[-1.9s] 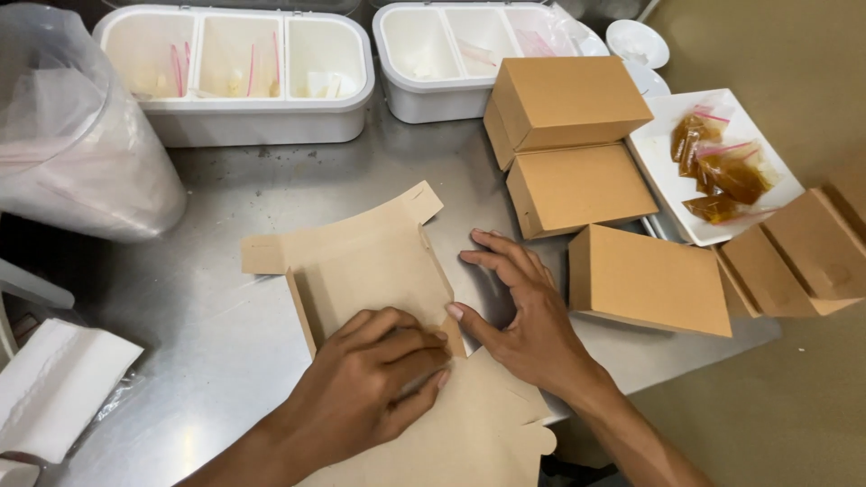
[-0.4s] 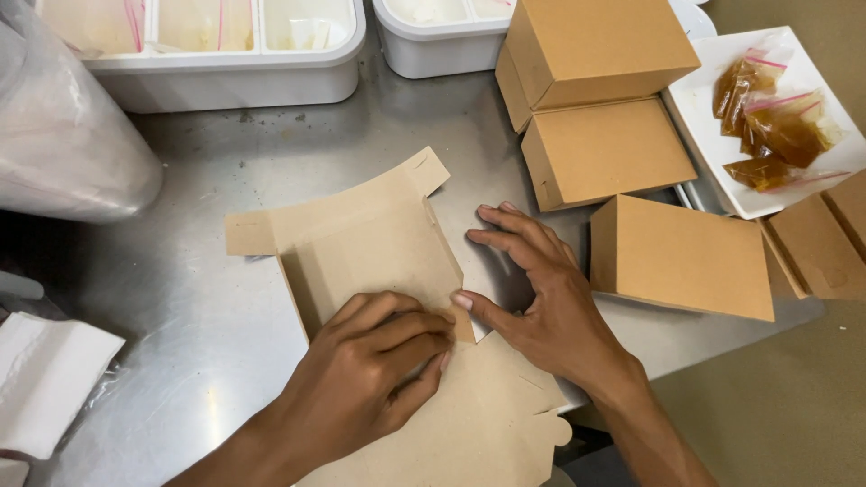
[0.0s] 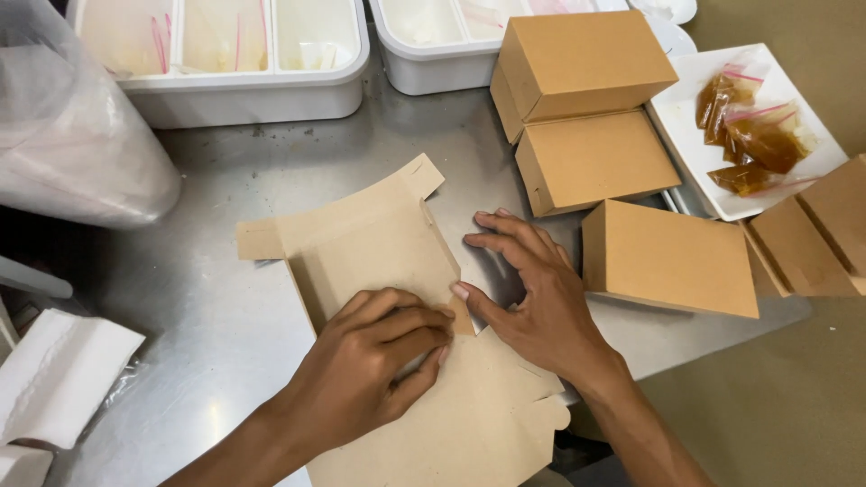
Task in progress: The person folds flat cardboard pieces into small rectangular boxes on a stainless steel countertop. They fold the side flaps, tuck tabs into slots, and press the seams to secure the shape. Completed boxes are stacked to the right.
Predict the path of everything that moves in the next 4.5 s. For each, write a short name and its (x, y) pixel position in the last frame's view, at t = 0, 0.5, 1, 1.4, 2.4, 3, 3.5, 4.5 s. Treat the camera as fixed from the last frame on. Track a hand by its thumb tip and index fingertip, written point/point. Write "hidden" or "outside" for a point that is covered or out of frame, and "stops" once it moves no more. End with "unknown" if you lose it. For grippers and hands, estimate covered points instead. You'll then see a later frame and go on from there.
flat brown cardboard box blank: (403, 338) (397, 340) (395, 335) (395, 332) (416, 368) (412, 366) (410, 382) (414, 354)
left hand: (444, 350)/(450, 344) (443, 355)/(446, 345) (443, 352)/(446, 342) (443, 349)/(446, 339) (292, 437)/(222, 386) (320, 440)/(308, 402) (337, 437)/(343, 392) (357, 381)/(269, 298)
right hand: (459, 289)/(465, 244) (465, 333)/(463, 246) (466, 317)/(463, 242) (463, 296)/(465, 240) (469, 305)/(466, 255) (469, 305)/(470, 255) (444, 355)/(421, 330) (393, 386)/(370, 376)

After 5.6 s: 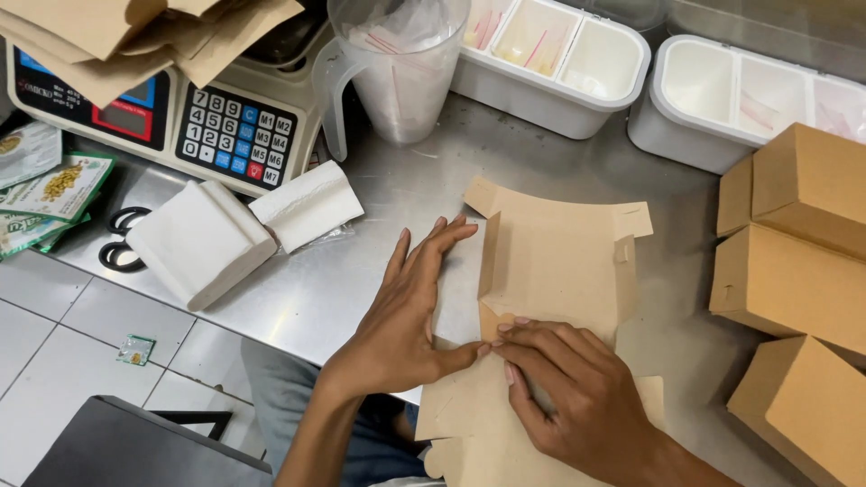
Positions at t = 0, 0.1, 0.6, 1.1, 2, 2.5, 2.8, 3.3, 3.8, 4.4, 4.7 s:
left hand: (487, 351)/(474, 231) (485, 353)/(475, 231) (487, 345)/(473, 228) (477, 312)/(470, 226) (479, 351)/(475, 227) (481, 344)/(473, 228) (479, 325)/(470, 224) (475, 301)/(461, 214) (479, 335)/(466, 221) (484, 345)/(473, 225) (481, 332)/(472, 226)

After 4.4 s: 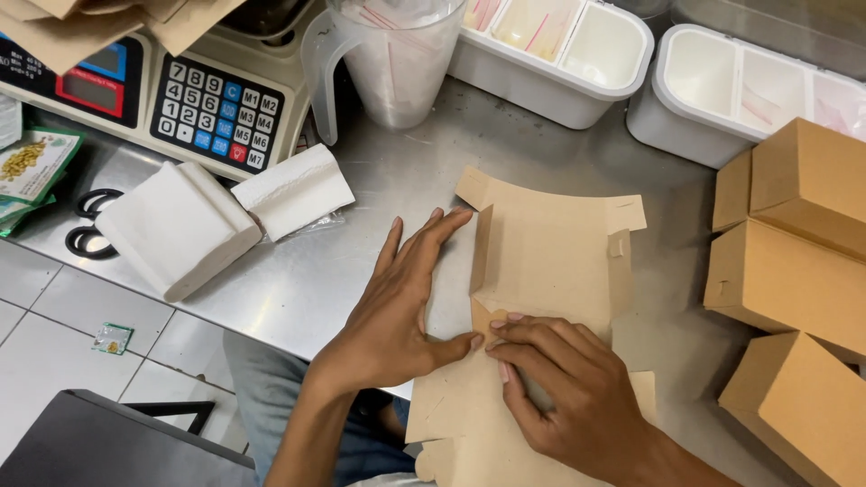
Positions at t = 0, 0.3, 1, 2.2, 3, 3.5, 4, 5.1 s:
flat brown cardboard box blank: (539, 341) (539, 339) (536, 334) (539, 340) (540, 334) (549, 349) (582, 462) (506, 343)
left hand: (479, 340)/(470, 216) (475, 327)/(469, 216) (471, 298)/(465, 212) (474, 334)/(474, 219) (477, 295)/(472, 214) (468, 348)/(501, 324) outside/(434, 470) (427, 299)/(401, 273)
right hand: (505, 359)/(492, 353) (505, 361)/(492, 353) (506, 358)/(489, 348) (502, 363)/(490, 354) (509, 365)/(491, 352) (625, 345)/(594, 337) (738, 456)/(727, 445) (603, 365)/(607, 363)

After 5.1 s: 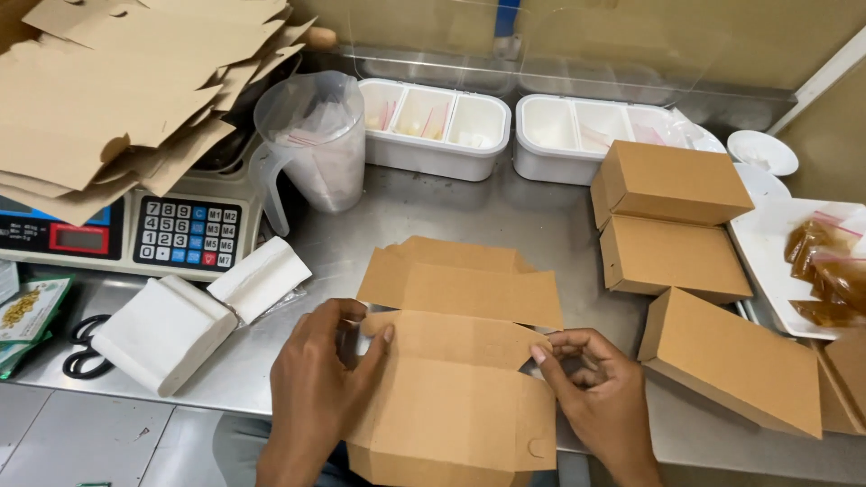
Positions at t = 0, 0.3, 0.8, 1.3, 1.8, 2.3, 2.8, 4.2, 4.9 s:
flat brown cardboard box blank: (457, 354) (458, 352) (456, 351) (455, 351) (455, 353) (416, 350) (419, 347) (422, 332) (423, 331)
left hand: (384, 334)/(360, 319) (493, 394)/(473, 343) (481, 391)/(500, 349) (481, 387)/(496, 344) (483, 389)/(498, 349) (458, 392)/(460, 360) (459, 388)/(464, 357) stops
right hand: (539, 352)/(544, 351) (533, 368)/(536, 356) (527, 362)/(524, 342) (517, 350)/(516, 316) (512, 328)/(511, 308) (474, 349)/(447, 310) (470, 372)/(433, 309) (473, 326)/(441, 299) (466, 349)/(439, 291)

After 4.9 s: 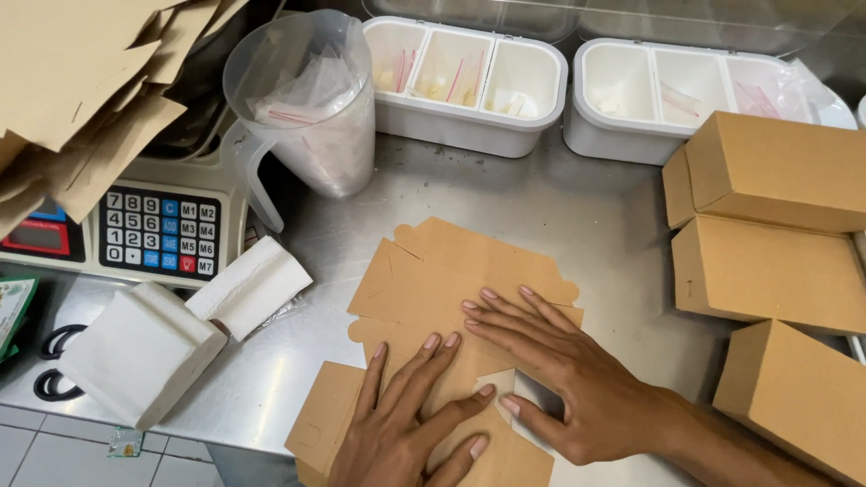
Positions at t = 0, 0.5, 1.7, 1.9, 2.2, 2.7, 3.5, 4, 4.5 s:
flat brown cardboard box blank: (444, 365) (443, 368) (480, 375) (500, 371) (529, 392) stops
left hand: (485, 435)/(491, 392) (366, 365)/(332, 317) (421, 388)/(405, 352) (464, 422)/(456, 387) (487, 455)/(493, 417) (462, 392)/(470, 320) (478, 412)/(465, 301) (476, 365)/(465, 296) (480, 421)/(462, 295)
right hand: (498, 397)/(466, 320) (508, 373)/(468, 321) (560, 347)/(503, 340) (562, 343)/(503, 340) (517, 366)/(503, 321) (504, 391)/(495, 316) stops

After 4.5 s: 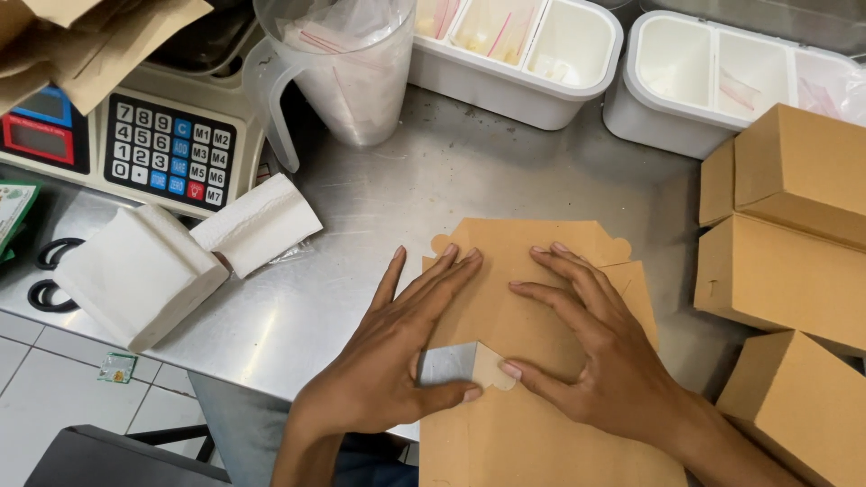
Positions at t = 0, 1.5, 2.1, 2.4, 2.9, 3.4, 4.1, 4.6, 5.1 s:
flat brown cardboard box blank: (539, 371) (538, 374) (541, 378) (548, 382) (532, 370) (524, 318) (495, 371) (486, 365) (496, 338)
left hand: (479, 392)/(479, 263) (479, 351)/(481, 263) (479, 339)/(482, 264) (520, 408)/(517, 337) (459, 370)/(446, 358) (437, 392)/(448, 324) (377, 370)/(403, 396) (431, 399)/(480, 369) (510, 439)/(537, 380)
right hand: (506, 366)/(511, 289) (507, 364)/(510, 292) (507, 365)/(512, 292) (644, 296)/(635, 240) (608, 369)/(595, 315) (691, 372)/(707, 304) (612, 388)/(600, 408) (603, 432)/(602, 422) (548, 425)/(560, 382)

